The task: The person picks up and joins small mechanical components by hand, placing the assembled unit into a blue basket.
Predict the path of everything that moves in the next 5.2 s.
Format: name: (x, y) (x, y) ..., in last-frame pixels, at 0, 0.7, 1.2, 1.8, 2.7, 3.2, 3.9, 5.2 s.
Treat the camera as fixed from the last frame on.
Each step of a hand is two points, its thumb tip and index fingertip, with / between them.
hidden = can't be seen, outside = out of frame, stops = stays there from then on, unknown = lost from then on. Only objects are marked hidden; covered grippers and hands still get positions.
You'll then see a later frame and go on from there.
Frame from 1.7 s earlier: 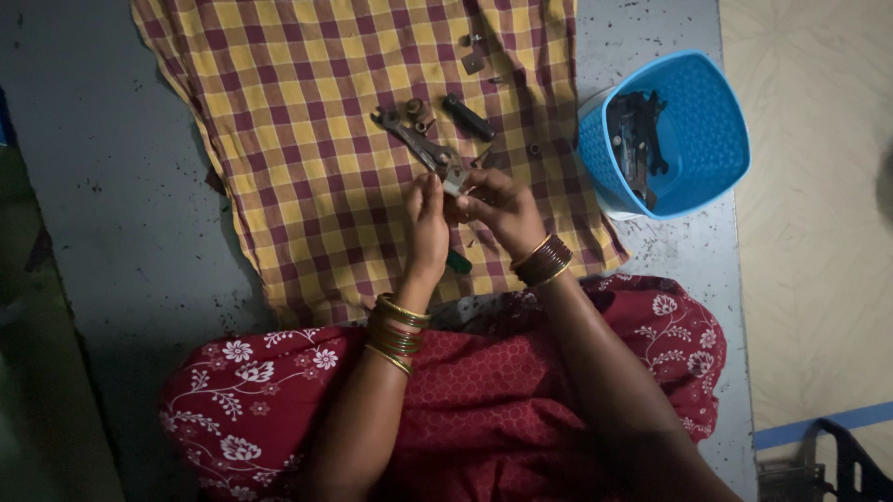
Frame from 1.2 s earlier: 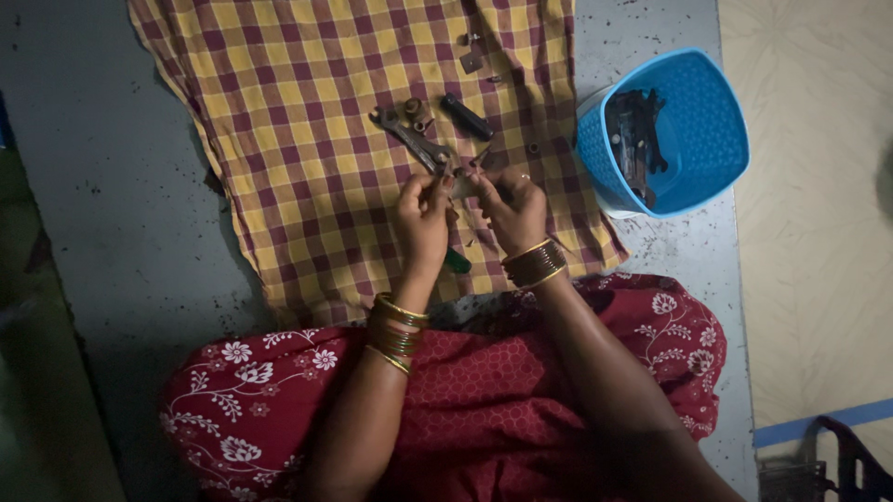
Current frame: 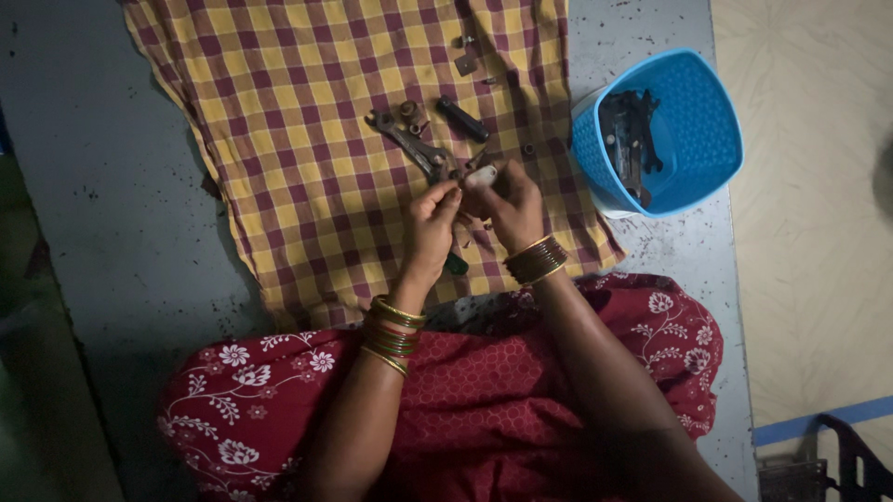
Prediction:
left hand: (459, 190)/(472, 182) (453, 187)/(471, 189) (458, 186)/(464, 190) (454, 186)/(458, 163) (467, 190)/(469, 180) stops
right hand: (474, 181)/(483, 178) (467, 194)/(478, 174) (488, 168)/(479, 184) (474, 194)/(480, 157) (483, 175)/(482, 177) (483, 180)/(479, 178) (471, 186)/(468, 171) (470, 187)/(469, 166)

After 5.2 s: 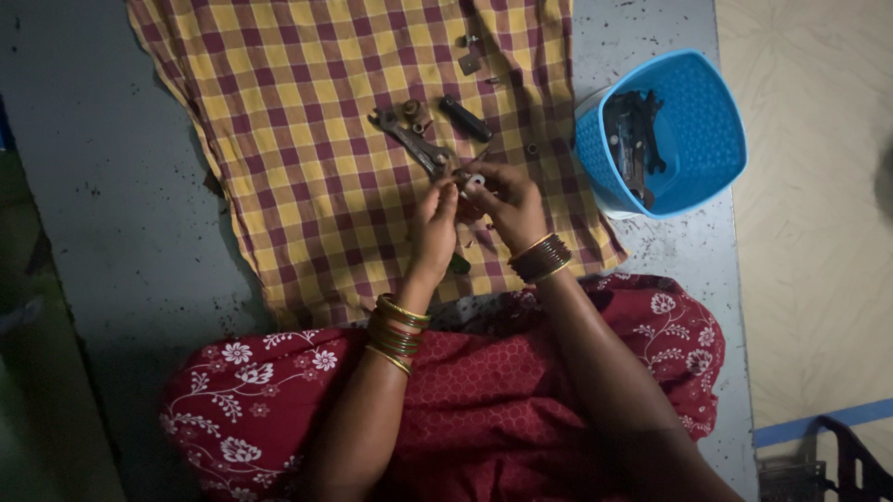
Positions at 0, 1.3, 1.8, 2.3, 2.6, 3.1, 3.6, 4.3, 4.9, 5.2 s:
small silver metal plate assembly: (473, 183) (470, 183) (478, 212) (470, 241) (470, 259) (463, 259) (467, 243) (476, 188) (473, 181) (466, 188)
left hand: (451, 185)/(471, 182) (452, 178)/(467, 168) (486, 224)/(477, 200) (462, 245)/(467, 224) (465, 254)/(471, 230) (457, 248)/(460, 232) (455, 243)/(461, 218) (467, 206)/(464, 182) (473, 208)/(472, 162) (472, 206)/(470, 159)
right hand: (471, 188)/(470, 167) (469, 196)/(471, 164) (493, 198)/(492, 197) (484, 251)/(483, 226) (480, 282)/(479, 254) (477, 275)/(469, 266) (478, 262)/(482, 260) (484, 194)/(489, 162) (476, 190)/(481, 179) (481, 180)/(477, 179)

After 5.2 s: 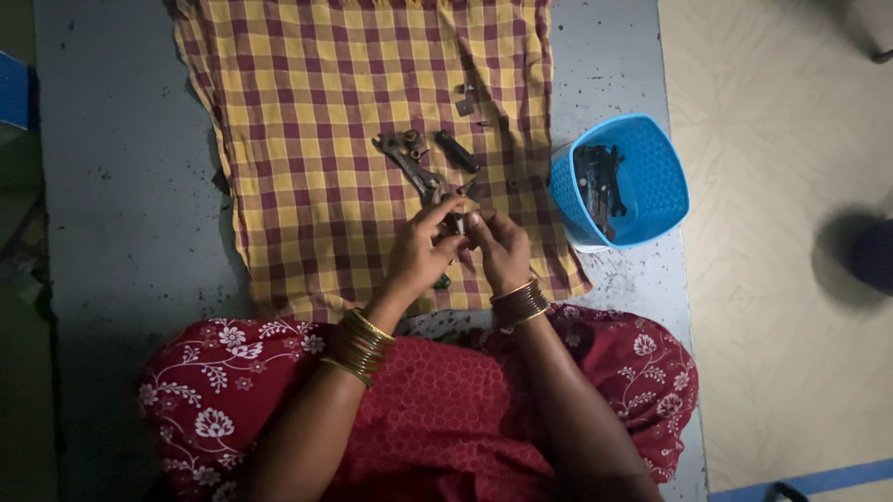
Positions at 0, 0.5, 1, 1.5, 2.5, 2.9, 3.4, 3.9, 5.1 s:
small silver metal plate assembly: (460, 223) (459, 221) (458, 223) (455, 228) (455, 232) (447, 236) (445, 233) (591, 189) hidden
small dark bolt: hidden hidden hidden hidden hidden hidden hidden (478, 246) (426, 224)
left hand: (464, 238)/(466, 197) (456, 238)/(467, 200) (459, 235)/(465, 201) (449, 225)/(459, 195) (450, 232)/(464, 221) (441, 231)/(448, 214) (438, 232)/(438, 215) (473, 245)/(476, 223) (425, 219)/(430, 223)
right hand: (474, 218)/(469, 218) (468, 221)/(472, 220) (469, 222)/(469, 220) (463, 228)/(468, 215) (457, 238)/(465, 223) (454, 235)/(450, 227) (446, 241)/(447, 224) (588, 199)/(601, 183) (475, 233)/(484, 226)

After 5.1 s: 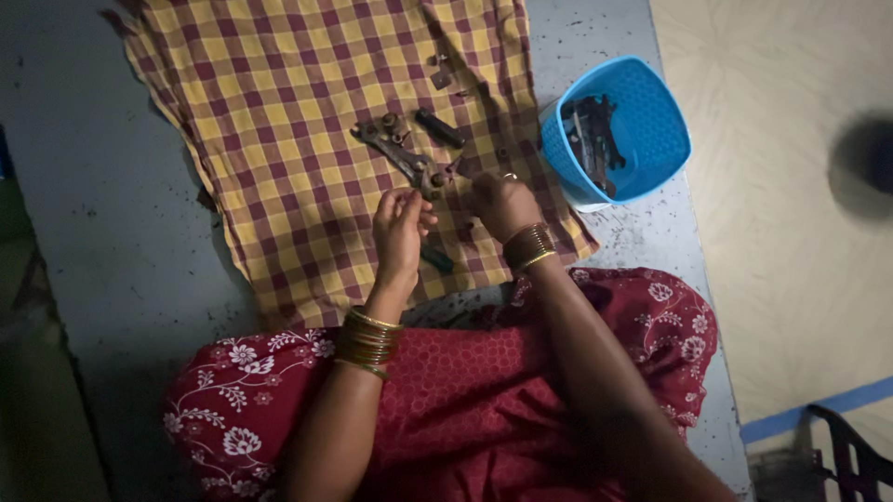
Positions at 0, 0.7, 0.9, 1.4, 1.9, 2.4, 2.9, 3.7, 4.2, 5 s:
left hand: (416, 192)/(422, 195) (417, 193)/(440, 198) (416, 194)/(440, 196) (436, 202)/(444, 195) (416, 196)/(434, 208) (433, 202)/(439, 205) (443, 202)/(444, 189) (426, 199)/(440, 207) (433, 199)/(442, 201) (409, 199)/(430, 222)
right hand: (470, 197)/(478, 188) (431, 207)/(435, 198) (434, 207)/(438, 198) (456, 201)/(447, 217) (435, 212)/(433, 196) (443, 205)/(448, 203) (453, 196)/(445, 219) (438, 203)/(442, 203) (444, 200)/(443, 210) (439, 211)/(439, 205)

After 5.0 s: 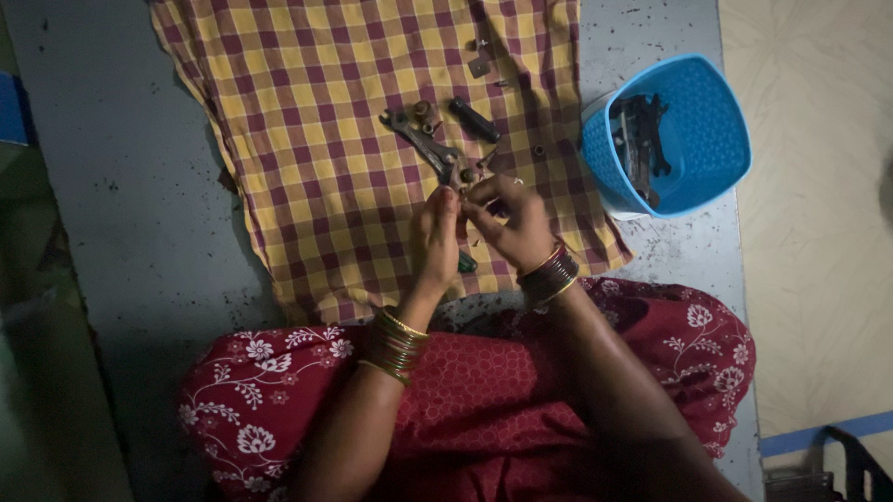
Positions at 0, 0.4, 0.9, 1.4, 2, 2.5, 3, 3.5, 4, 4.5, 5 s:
left hand: (442, 196)/(461, 219) (455, 191)/(482, 190) (458, 192)/(476, 201) (473, 199)/(477, 197) (454, 188)/(463, 211) (453, 187)/(469, 216) (460, 192)/(472, 198) (465, 189)/(476, 196) (475, 188)/(476, 184) (462, 189)/(476, 200) (458, 213)/(468, 222)
right hand: (471, 209)/(471, 202) (476, 204)/(472, 191) (479, 201)/(479, 195) (483, 189)/(476, 216) (467, 200)/(467, 190) (469, 204)/(465, 192) (472, 195)/(472, 185) (475, 189)/(474, 189) (483, 176)/(476, 184) (471, 224)/(474, 208) (468, 244)/(470, 227)

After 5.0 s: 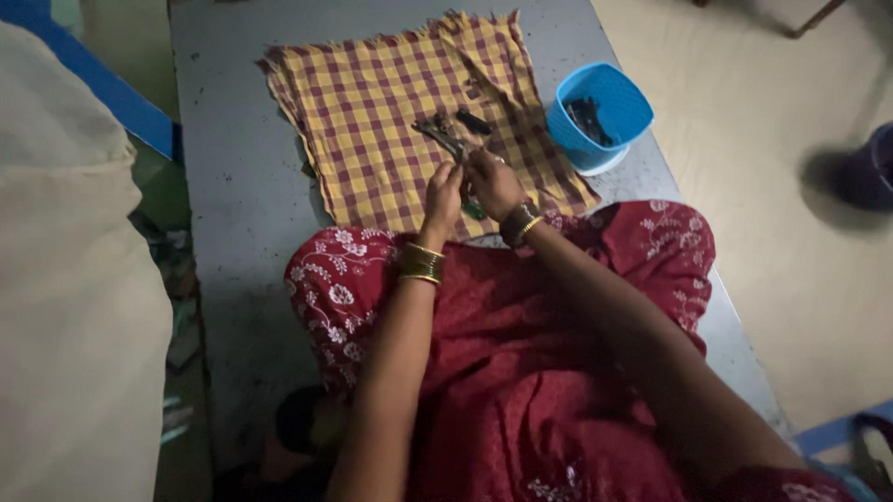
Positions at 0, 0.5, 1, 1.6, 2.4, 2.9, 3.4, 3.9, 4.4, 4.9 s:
left hand: (460, 162)/(468, 170) (446, 178)/(457, 182) (430, 181)/(451, 183) (446, 189)/(458, 199) (466, 192)/(471, 190) (464, 187)/(465, 180) (460, 201)/(461, 195) (456, 191)/(463, 188) (462, 188)/(465, 194) (473, 190)/(474, 189)
right hand: (468, 170)/(469, 161) (455, 168)/(461, 177) (442, 173)/(444, 186) (465, 204)/(466, 204) (463, 189)/(472, 202) (471, 188)/(470, 204) (467, 200)/(466, 207) (469, 193)/(469, 191) (467, 194)/(465, 184) (475, 191)/(478, 201)

